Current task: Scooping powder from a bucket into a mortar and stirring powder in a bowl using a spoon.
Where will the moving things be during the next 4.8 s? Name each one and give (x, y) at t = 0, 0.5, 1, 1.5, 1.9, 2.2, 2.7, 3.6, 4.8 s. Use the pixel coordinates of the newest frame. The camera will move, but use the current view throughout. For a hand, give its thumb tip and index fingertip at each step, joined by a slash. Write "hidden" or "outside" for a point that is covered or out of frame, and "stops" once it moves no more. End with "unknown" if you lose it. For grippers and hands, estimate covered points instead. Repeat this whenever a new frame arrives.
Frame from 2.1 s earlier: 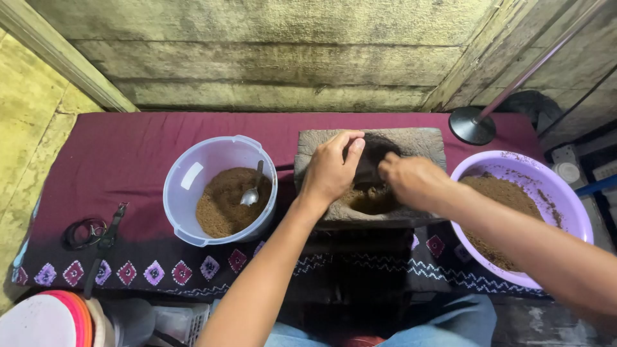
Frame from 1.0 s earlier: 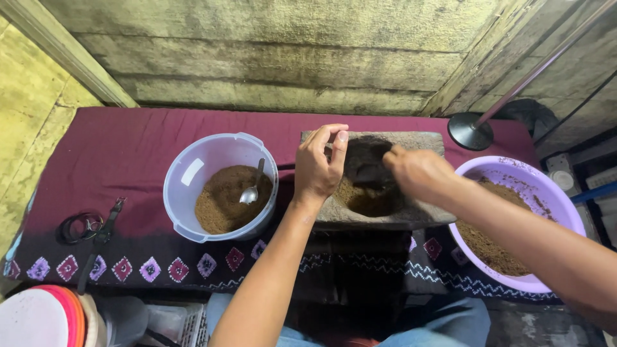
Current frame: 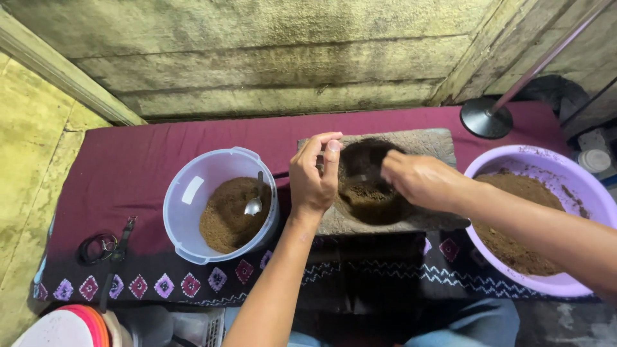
metal spoon: (372, 177) (371, 188) (380, 179) (404, 180) (393, 201) (389, 193) (373, 195) (374, 186) (402, 177)
left hand: (334, 143)/(342, 138) (331, 142)/(340, 138) (330, 143)/(340, 139) (329, 144)/(339, 143) (328, 144)/(342, 143) (331, 140)/(344, 139) (337, 138)/(347, 136) (336, 139)/(346, 139) (348, 145)/(368, 152)
right hand: (397, 181)/(392, 177) (391, 190)/(389, 186) (404, 178)/(397, 176) (426, 185)/(423, 181) (412, 201)/(413, 199) (405, 192)/(405, 193) (391, 195)/(391, 197) (394, 189)/(390, 187) (420, 179)/(412, 178)

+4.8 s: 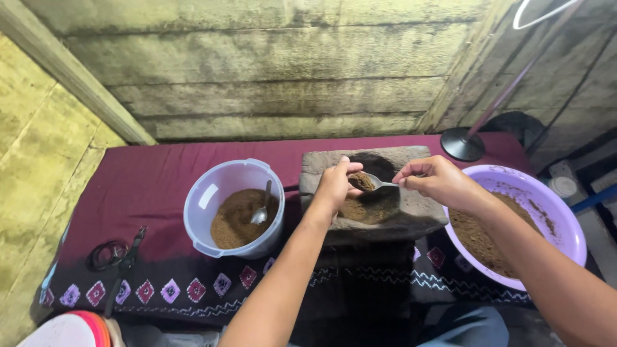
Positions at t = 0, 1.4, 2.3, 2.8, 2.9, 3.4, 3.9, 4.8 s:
metal spoon: (388, 183) (468, 211) (365, 179) (370, 207) (371, 206) (374, 191) (366, 197) (371, 208)
left hand: (343, 158)/(359, 166) (418, 129)/(426, 129) (338, 150)/(348, 149) (346, 151)/(352, 172) (345, 154)/(351, 176) (331, 154)/(341, 163) (312, 150)/(327, 152) (314, 152)/(329, 154)
right hand: (402, 185)/(396, 184) (485, 222)/(477, 214) (382, 183)/(379, 182) (378, 204)/(382, 204) (379, 203)/(381, 203) (388, 195)/(386, 193) (384, 190)/(377, 186) (377, 207)/(380, 205)

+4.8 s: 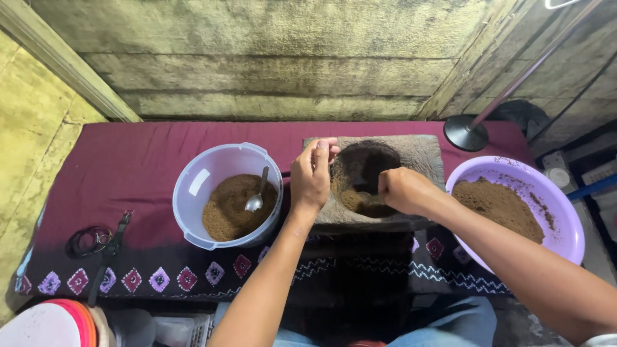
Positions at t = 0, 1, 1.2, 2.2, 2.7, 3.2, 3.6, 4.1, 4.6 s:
metal spoon: (374, 199) (481, 184) (538, 210) (362, 196) (366, 166) (374, 177) (373, 200) (382, 186) (482, 188)
left hand: (322, 140)/(337, 142) (432, 141)/(446, 161) (493, 149)/(494, 169) (331, 133)/(339, 131) (326, 130)/(336, 129) (341, 139)/(357, 142) (369, 151)/(362, 174) (370, 145)/(374, 177) (444, 141)/(450, 173)
right hand: (381, 198)/(384, 196) (504, 191)/(498, 187) (560, 221)/(554, 213) (380, 195)/(375, 194) (387, 170)/(382, 164) (394, 180)/(388, 175) (385, 199)/(383, 193) (398, 185)/(394, 186) (501, 194)/(495, 191)

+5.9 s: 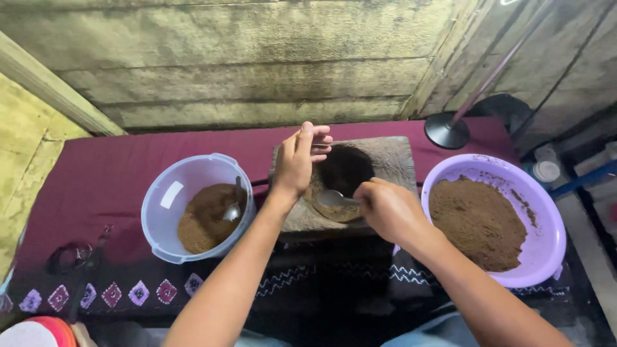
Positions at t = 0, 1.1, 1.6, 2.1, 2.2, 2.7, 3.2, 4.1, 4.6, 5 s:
metal spoon: (349, 200) (341, 178) (338, 191) (351, 194) (350, 201) (343, 206) (379, 189) (467, 207) (343, 199) (342, 179)
left hand: (306, 123)/(327, 131) (291, 138)/(311, 138) (285, 137)/(309, 137) (311, 141)/(334, 150) (321, 144)/(340, 155) (275, 146)/(301, 158) (325, 147)/(352, 160) (406, 130)/(418, 129) (276, 134)/(301, 130) (284, 135)/(306, 131)
right hand: (363, 204)/(362, 204) (356, 175)/(355, 172) (357, 187)/(352, 186) (367, 193)/(361, 188) (367, 202)/(360, 194) (353, 203)/(351, 206) (398, 192)/(391, 190) (485, 225)/(478, 214) (359, 192)/(354, 193) (364, 179)/(357, 178)

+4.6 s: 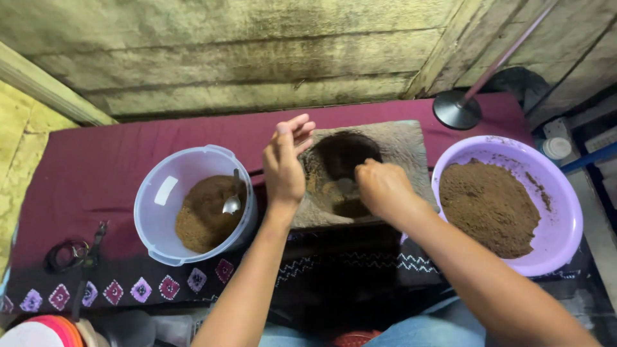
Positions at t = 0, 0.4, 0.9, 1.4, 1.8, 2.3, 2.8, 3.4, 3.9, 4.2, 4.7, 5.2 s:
metal spoon: (351, 188) (350, 167) (350, 176) (350, 184) (344, 169) (353, 173) (358, 194) (351, 198) (423, 186) (546, 220) (455, 202) (350, 180)
left hand: (279, 124)/(306, 117) (288, 125)/(311, 118) (294, 130)/(316, 120) (299, 129)/(322, 125) (298, 130)/(321, 127) (300, 129)/(323, 127) (304, 130)/(328, 129) (272, 132)/(304, 139) (363, 145)/(386, 160) (508, 158)/(510, 173) (384, 115)/(398, 112) (283, 129)/(307, 125)
right hand: (368, 180)/(362, 182) (373, 167)/(366, 166) (374, 174)/(366, 172) (367, 181)/(363, 178) (366, 166)/(363, 166) (374, 173)/(364, 168) (372, 195)/(370, 187) (365, 199)/(364, 196) (440, 194)/(434, 187) (578, 248)/(561, 229) (479, 222)/(467, 209) (369, 182)/(365, 185)

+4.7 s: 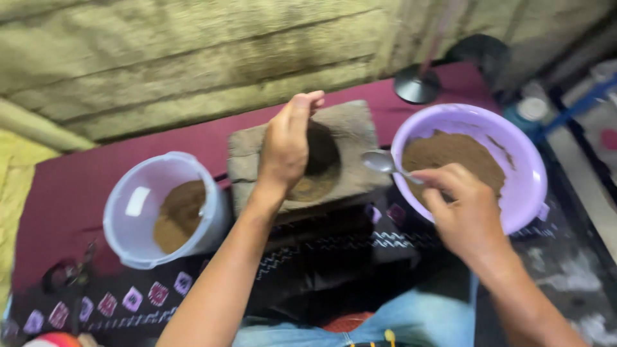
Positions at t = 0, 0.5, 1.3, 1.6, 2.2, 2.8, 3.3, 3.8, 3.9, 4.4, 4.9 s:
metal spoon: (401, 172) (311, 167) (319, 180) (311, 180) (355, 163) (493, 160) (331, 164) (313, 164) (311, 167) (319, 175) (491, 166)
left hand: (303, 97)/(324, 93) (220, 125)/(250, 119) (292, 123)/(299, 148) (265, 124)/(282, 152) (309, 124)/(333, 145) (444, 104)/(443, 105) (264, 130)/(281, 129) (258, 134)/(279, 132) (253, 136)/(275, 134) (244, 149)/(271, 161) (416, 124)/(424, 124)
right hand: (426, 188)/(412, 177) (329, 167)/(326, 170) (330, 178)/(331, 175) (323, 181)/(325, 176) (381, 165)/(372, 163) (512, 180)/(504, 165) (338, 163)/(333, 155) (320, 159)/(313, 157) (317, 162)/(312, 160) (337, 162)/(331, 157) (525, 171)/(517, 163)

